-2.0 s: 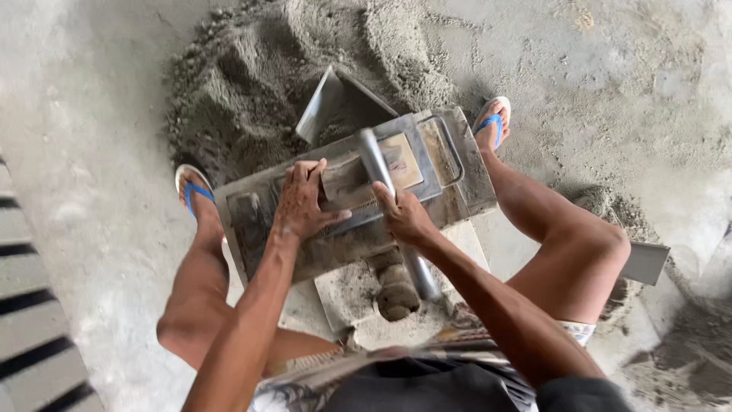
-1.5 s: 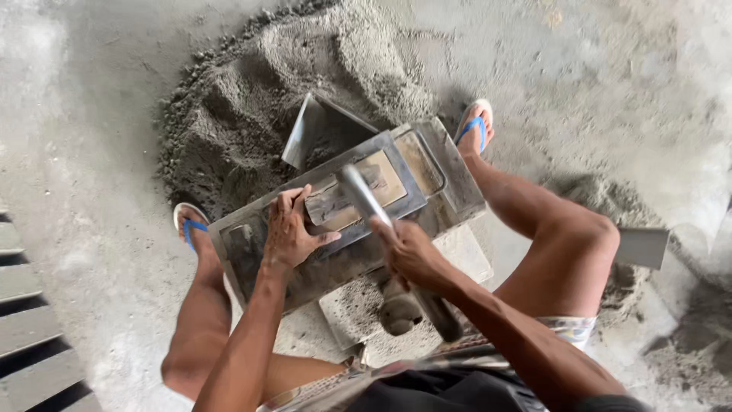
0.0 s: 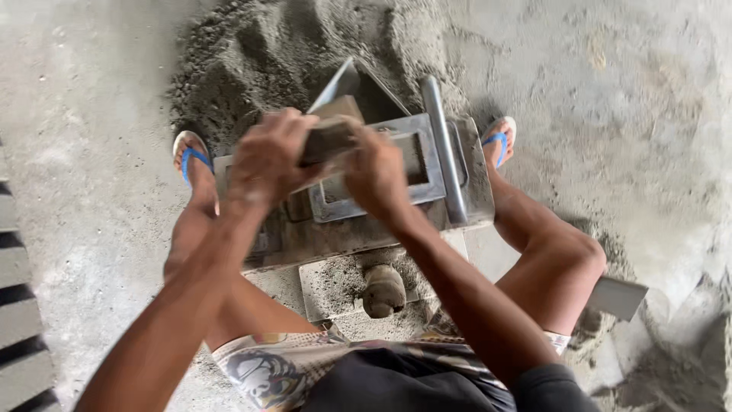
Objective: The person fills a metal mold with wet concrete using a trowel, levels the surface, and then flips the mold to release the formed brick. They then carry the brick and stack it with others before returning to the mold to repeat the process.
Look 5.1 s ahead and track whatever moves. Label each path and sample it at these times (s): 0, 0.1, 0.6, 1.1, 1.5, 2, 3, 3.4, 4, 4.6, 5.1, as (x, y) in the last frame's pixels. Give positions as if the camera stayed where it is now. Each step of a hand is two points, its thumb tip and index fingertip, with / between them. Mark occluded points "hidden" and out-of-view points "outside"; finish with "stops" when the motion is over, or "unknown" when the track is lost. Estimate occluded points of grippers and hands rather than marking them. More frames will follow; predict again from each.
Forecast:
wooden press block with handle: (329, 135) (236, 148) (197, 325) hidden hidden hidden hidden hidden hidden (235, 296) (235, 296)
flat rectangular metal trowel: (618, 298) (618, 298) (618, 298) (618, 298) (618, 298) (578, 294) (532, 290) (556, 304) (634, 195) (488, 159) (348, 174)
left hand: (322, 176)/(313, 129) (241, 192)/(214, 145) (208, 333)/(176, 324) (185, 171)/(169, 150) (396, 158)/(395, 130) (533, 142)/(521, 102) (700, 287)/(658, 267) (704, 258)/(667, 238) (489, 136)/(483, 113) (348, 156)/(341, 129) (298, 151)/(298, 125)
right hand: (343, 160)/(331, 124) (252, 177)/(231, 136) (198, 322)/(190, 308) (264, 202)/(244, 180) (410, 145)/(422, 116) (622, 182)/(613, 178) (545, 283)/(537, 288) (582, 298)/(575, 310) (626, 207)/(639, 208) (470, 176)/(488, 164) (352, 176)/(371, 137)

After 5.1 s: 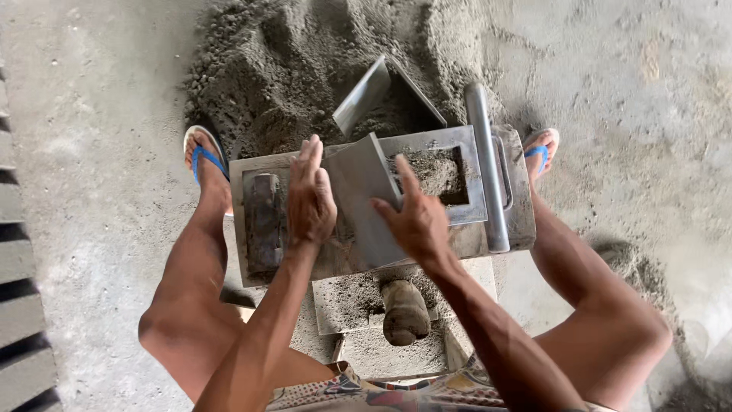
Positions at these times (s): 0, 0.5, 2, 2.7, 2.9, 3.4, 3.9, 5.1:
flat rectangular metal trowel: (372, 201) (486, 173) (393, 199) (461, 148) (489, 182) outside (707, 363) hidden
left hand: (321, 178)/(323, 148) (373, 180)/(367, 149) (333, 192)/(334, 159) (365, 188)/(364, 158) (365, 188)/(366, 156) (684, 230)/(727, 215) (685, 288)/(692, 269) (286, 212)/(253, 227)
right hand: (377, 208)/(401, 167) (489, 177)/(514, 145) (394, 208)/(418, 181) (488, 146)/(497, 141) (488, 190)/(511, 182) outside (725, 361)/outside (389, 182)/(380, 182)

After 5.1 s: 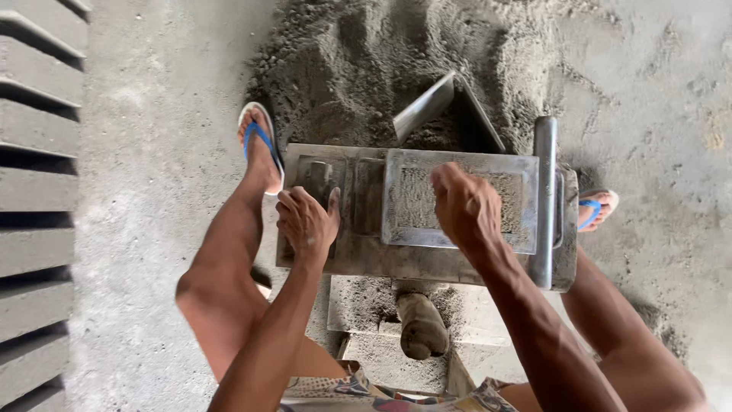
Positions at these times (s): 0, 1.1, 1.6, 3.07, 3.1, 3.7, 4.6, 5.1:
steel pipe: (544, 203) (542, 197) (549, 248) (479, 243) (483, 243) (481, 248) (597, 260) (562, 227)
rectangular metal mold with side handles: (460, 201) (460, 201) (460, 201) (460, 201) (460, 201) (460, 201) (460, 201) (443, 216)
dark metal press lid with handle: (317, 195) (471, 195) (466, 197) (460, 202) stops
left hand: (335, 195)/(301, 203) (492, 226)/(479, 190) (494, 223)/(485, 176) (438, 239)/(430, 174) (437, 238)/(430, 175) (438, 238)/(432, 177) (407, 160)/(391, 149) (362, 160)/(361, 181)
right hand: (450, 185)/(440, 184) (569, 225)/(552, 229) (570, 257)/(570, 240) (472, 216)/(459, 247) (473, 214)/(461, 244) (474, 222)/(467, 250) (584, 232)/(567, 260) (562, 229)/(570, 227)

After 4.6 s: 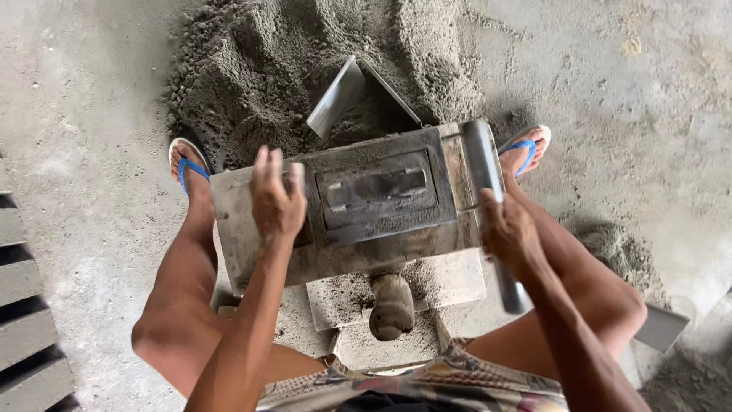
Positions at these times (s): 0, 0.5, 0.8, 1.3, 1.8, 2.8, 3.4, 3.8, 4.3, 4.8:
steel pipe: (498, 215) (482, 186) (476, 179) stops
rectangular metal mold with side handles: (377, 188) (377, 203) (373, 183) (373, 173) (395, 281) (394, 292) (384, 281) stops
dark metal press lid with handle: (377, 190) (377, 190) (374, 190) (371, 161) (392, 285) (397, 361) (409, 337) (399, 339) (234, 215) (247, 229)
left hand: (305, 171)/(293, 162) (277, 177)/(286, 195) (278, 177)/(273, 182) (272, 184)/(290, 195) (322, 212)/(319, 229) (323, 303)/(324, 313) (422, 378)/(415, 336) (418, 374)/(397, 334) (260, 225)/(234, 225) (273, 261)/(270, 259)
right hand: (480, 193)/(478, 220) (483, 186)/(491, 182) (452, 141)/(450, 152) (426, 91)/(420, 99) (492, 283)/(482, 280) (468, 276)/(465, 273) (461, 384)/(460, 346) (433, 376)/(430, 344) (249, 211)/(231, 193) (406, 232)/(405, 249)

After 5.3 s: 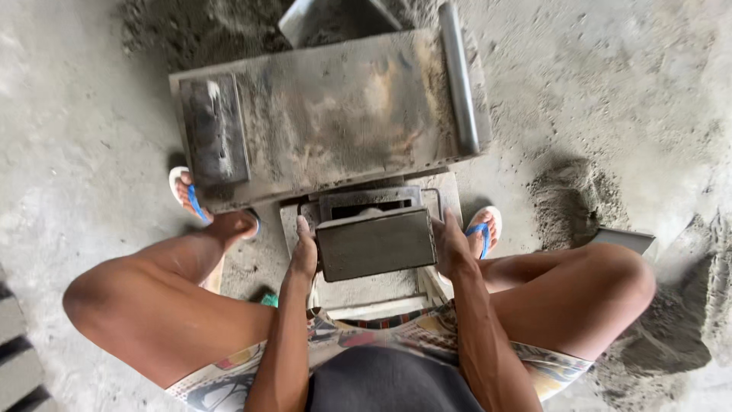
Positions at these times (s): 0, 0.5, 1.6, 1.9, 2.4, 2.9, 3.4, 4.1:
gray concrete brick: (375, 245) (369, 188) hidden hidden hidden hidden outside outside
thin dark base plate: (372, 216) (356, 149) hidden hidden hidden hidden outside outside
left hand: (302, 225)/(304, 224) (271, 156)/(308, 170) unknown
right hand: (450, 214)/(435, 223) (434, 129)/(424, 167) unknown

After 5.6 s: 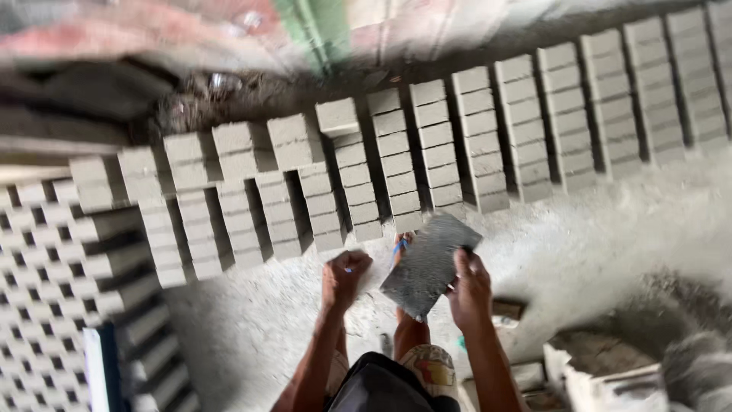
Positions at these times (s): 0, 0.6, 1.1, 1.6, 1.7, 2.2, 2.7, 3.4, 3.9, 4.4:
thin dark base plate: (431, 265) (445, 374) (443, 364) (469, 339) (471, 328) (507, 322) (572, 345) (573, 339) (571, 342) (572, 367)
green scrub brush: (463, 341) (463, 341) (463, 341) (463, 341) (463, 341) (472, 342) (559, 322) (563, 323) (540, 314) (557, 351)
left hand: (375, 267)/(372, 266) (455, 375)/(440, 370) (442, 363)/(438, 352) (466, 337)/(462, 332) (466, 327)/(463, 322) (502, 320)/(499, 320) (563, 358)/(559, 334) (562, 350)/(558, 325) (559, 356)/(554, 329) (540, 332)/(525, 311)
right hand: (461, 259)/(459, 260) (441, 390)/(433, 382) (435, 388)/(426, 384) (457, 365)/(460, 360) (462, 354)/(462, 354) (478, 335)/(473, 341) (581, 341)/(585, 330) (588, 333)/(576, 337) (558, 333)/(560, 324) (590, 371)/(581, 335)

